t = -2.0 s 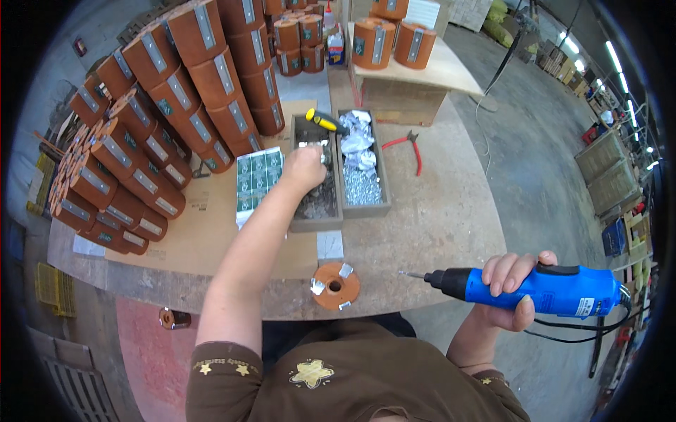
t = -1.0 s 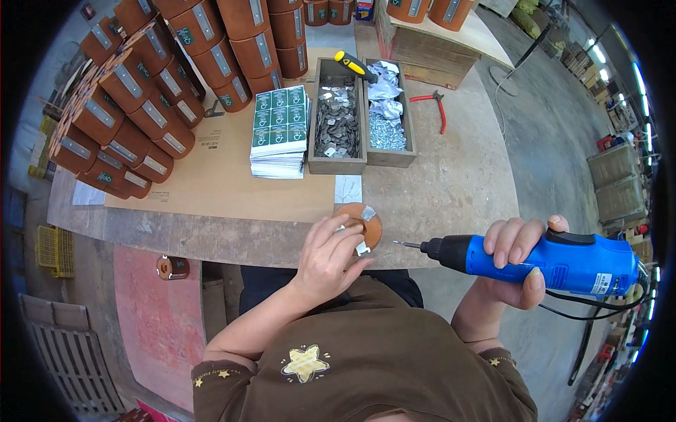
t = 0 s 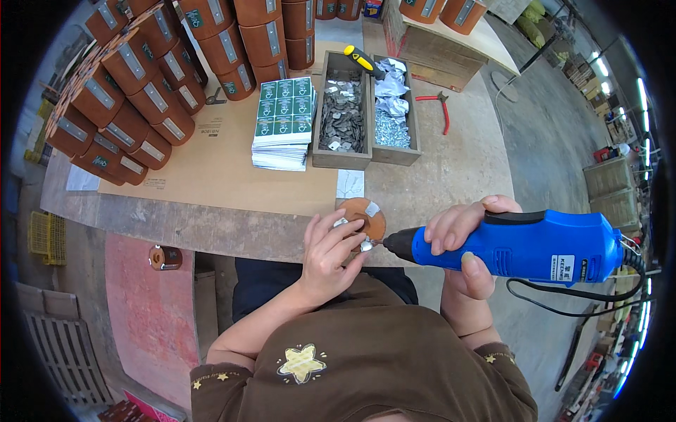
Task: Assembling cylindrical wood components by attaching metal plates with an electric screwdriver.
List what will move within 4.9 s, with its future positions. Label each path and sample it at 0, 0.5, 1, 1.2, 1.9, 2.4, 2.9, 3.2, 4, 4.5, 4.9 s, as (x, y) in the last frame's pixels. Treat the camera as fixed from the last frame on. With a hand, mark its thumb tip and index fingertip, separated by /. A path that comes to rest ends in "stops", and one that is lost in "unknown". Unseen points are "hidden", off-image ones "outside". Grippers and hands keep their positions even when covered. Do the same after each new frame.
blue electric screwdriver: (512, 246) (508, 242) (503, 230) (500, 226) (493, 223) (484, 226) (482, 232) (518, 232) (523, 225) (495, 213) (482, 205)
brown wooden cylinder with metal strips: (360, 223) (360, 223) (359, 222) (359, 223) (358, 223) (359, 223) (359, 223) (359, 224) (359, 221) (354, 227) (112, 82)
left hand: (361, 253)/(363, 237) (361, 254)/(363, 237) (361, 253)/(363, 236) (362, 253)/(365, 237) (362, 253)/(362, 239) (363, 253)/(361, 239) (363, 254)/(362, 238) (363, 253)/(364, 236) (358, 253)/(337, 210) (361, 252)/(352, 230) (148, 104)/(103, 82)
right hand: (469, 262)/(496, 192) (448, 254)/(483, 188) (423, 246)/(455, 175) (409, 244)/(440, 174) (400, 240)/(429, 177) (389, 247)/(415, 186) (390, 252)/(418, 187) (488, 240)/(514, 171) (501, 228)/(520, 181) (496, 206)/(497, 185) (485, 195)/(481, 184)

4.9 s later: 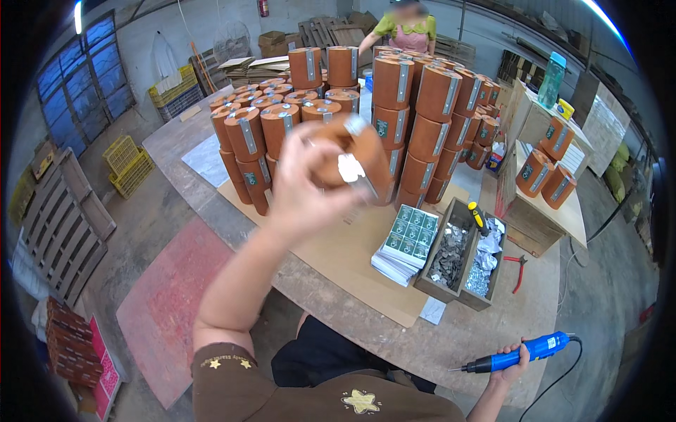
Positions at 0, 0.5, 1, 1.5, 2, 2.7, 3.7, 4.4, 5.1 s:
blue electric screwdriver: (520, 353) (503, 365) (503, 366) (511, 360) (513, 361) (502, 361) stops
brown wooden cylinder with metal strips: (346, 160) (297, 78) (302, 76) stops
brown wooden cylinder with metal strips: (239, 279) (239, 279) (239, 279) (239, 279) (238, 279) (220, 283) (439, 333) stops
left hand: (362, 195)/(340, 155) (306, 74)/(287, 60) (258, 102)/(234, 81) (213, 274)/(197, 272) (250, 284)/(225, 270) (222, 289)/(190, 269) (447, 340)/(470, 295) (469, 275)/(469, 276) (471, 276)/(470, 278)
right hand: (524, 346)/(525, 337) (511, 356)/(509, 352) (512, 355)/(509, 353) (519, 349)/(515, 349) (524, 349)/(518, 352) (510, 349)/(507, 351) (504, 353)/(502, 348) stops

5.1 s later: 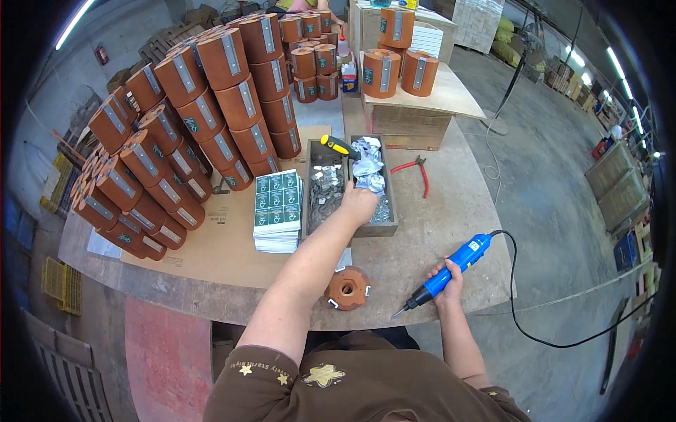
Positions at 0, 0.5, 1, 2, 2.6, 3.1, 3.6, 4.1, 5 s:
blue electric screwdriver: (451, 270) (481, 255) (470, 280) (477, 298) (494, 294) (495, 299) (485, 300) (476, 299) (439, 297)
brown wooden cylinder with metal strips: (346, 288) (346, 288) (346, 288) (346, 288) (346, 288) (346, 288) (346, 288) (359, 294) (360, 294)
small metal plate: hidden hidden hidden hidden hidden hidden (339, 304) (361, 315) (359, 314)
small silver screw: hidden hidden (349, 297) hidden (375, 306) (377, 309) (373, 317) (364, 315) (347, 307)
left hand: (368, 205)/(369, 207) (357, 251)/(362, 244) (341, 295)/(351, 295) (367, 310)/(372, 313) (318, 223)/(325, 223) (329, 235)/(329, 233) (331, 317)/(339, 296) (363, 322)/(360, 302) (360, 321)/(355, 308)
right hand: (449, 260)/(447, 257) (491, 245)/(481, 227) (501, 284)/(500, 220) (499, 327)/(517, 249) (522, 308)/(533, 242) (526, 313)/(536, 250) (516, 309)/(520, 249) (510, 308)/(511, 244) (452, 313)/(455, 245)

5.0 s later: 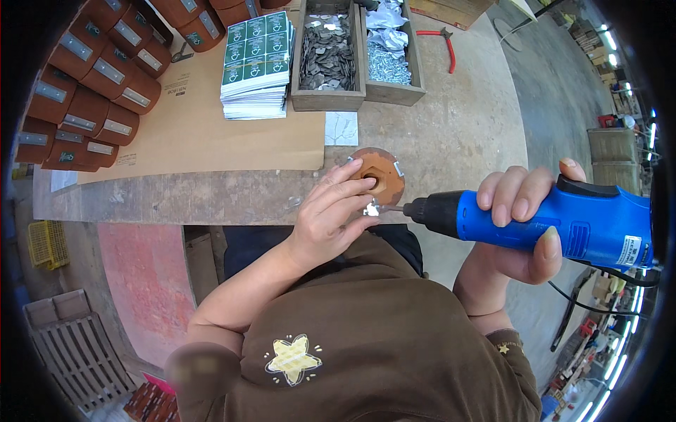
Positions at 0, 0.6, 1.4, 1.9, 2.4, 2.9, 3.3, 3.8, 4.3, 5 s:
blue electric screwdriver: (539, 219) (536, 225) (520, 226) (513, 232) (506, 222) (497, 218) (501, 243) (529, 237) (548, 205) (550, 196)
right hand: (556, 252)/(571, 148) (529, 250)/(555, 130) (477, 248)/(522, 113) (461, 255)/(515, 130) (449, 241)/(494, 116) (439, 242)/(485, 122) (427, 261)/(475, 146) (454, 248)/(501, 135) (438, 206)/(483, 128) (551, 194)/(556, 147)

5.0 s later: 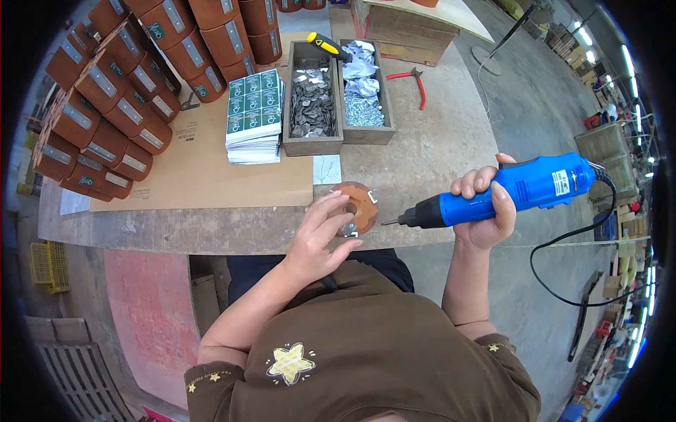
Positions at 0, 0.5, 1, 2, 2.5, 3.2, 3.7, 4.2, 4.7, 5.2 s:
blue electric screwdriver: (502, 193) (484, 200) (469, 203) (462, 200) (518, 211) (539, 221) (534, 211) (533, 209) (525, 206) (525, 201)
small metal plate: (349, 230) (349, 229) (351, 230) (349, 230) (334, 191) stops
left hand: (356, 241)/(351, 218) (352, 238)/(349, 220) (354, 238)/(350, 220) (353, 238)/(348, 218) (348, 239)/(339, 211) (341, 215)/(328, 202) (343, 249)/(346, 229) (369, 232)/(357, 197) (368, 227)/(351, 200) (333, 224)/(342, 202)
right hand: (500, 191)/(501, 151) (441, 209)/(468, 144) (415, 214)/(446, 146) (358, 224)/(380, 162) (464, 215)/(496, 152) (546, 224)/(554, 171) (537, 214)/(540, 165) (531, 211)/(535, 165) (516, 203)/(524, 164) (517, 200)/(524, 163)

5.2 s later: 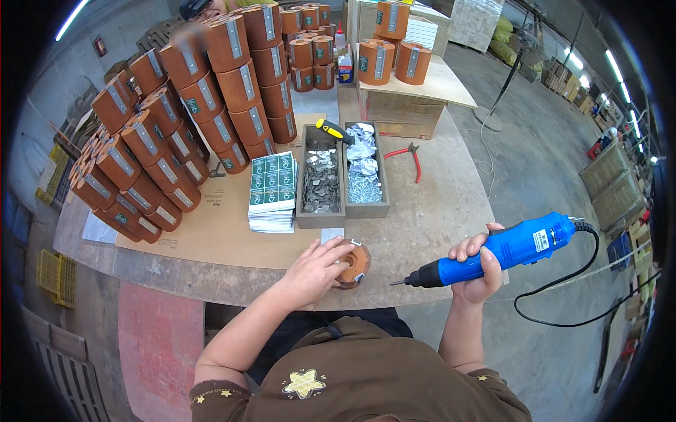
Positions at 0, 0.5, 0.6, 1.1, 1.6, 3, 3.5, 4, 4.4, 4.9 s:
blue electric screwdriver: (494, 252) (490, 246) (489, 244) (508, 252) (506, 247) (463, 258) (445, 266) (485, 268) (491, 267) (495, 260)
small silver screw: hidden hidden hidden hidden hidden (359, 274) (354, 274) (352, 262) (367, 266) (380, 265)
left hand: (336, 285)/(343, 267) (322, 271)/(327, 257) (336, 236)/(340, 220) (360, 192)/(363, 191) (377, 196)/(379, 193) (358, 278)/(353, 270) (355, 279)/(350, 272) (358, 288)/(346, 263) (349, 286)/(348, 269) (332, 285)/(337, 265)
right hand: (486, 252)/(493, 220) (484, 246)/(487, 215) (483, 245)/(487, 215) (497, 250)/(504, 226) (501, 245)/(506, 219) (468, 279)/(481, 206) (437, 285)/(455, 207) (495, 278)/(512, 210) (506, 278)/(517, 217) (511, 268)/(517, 213)

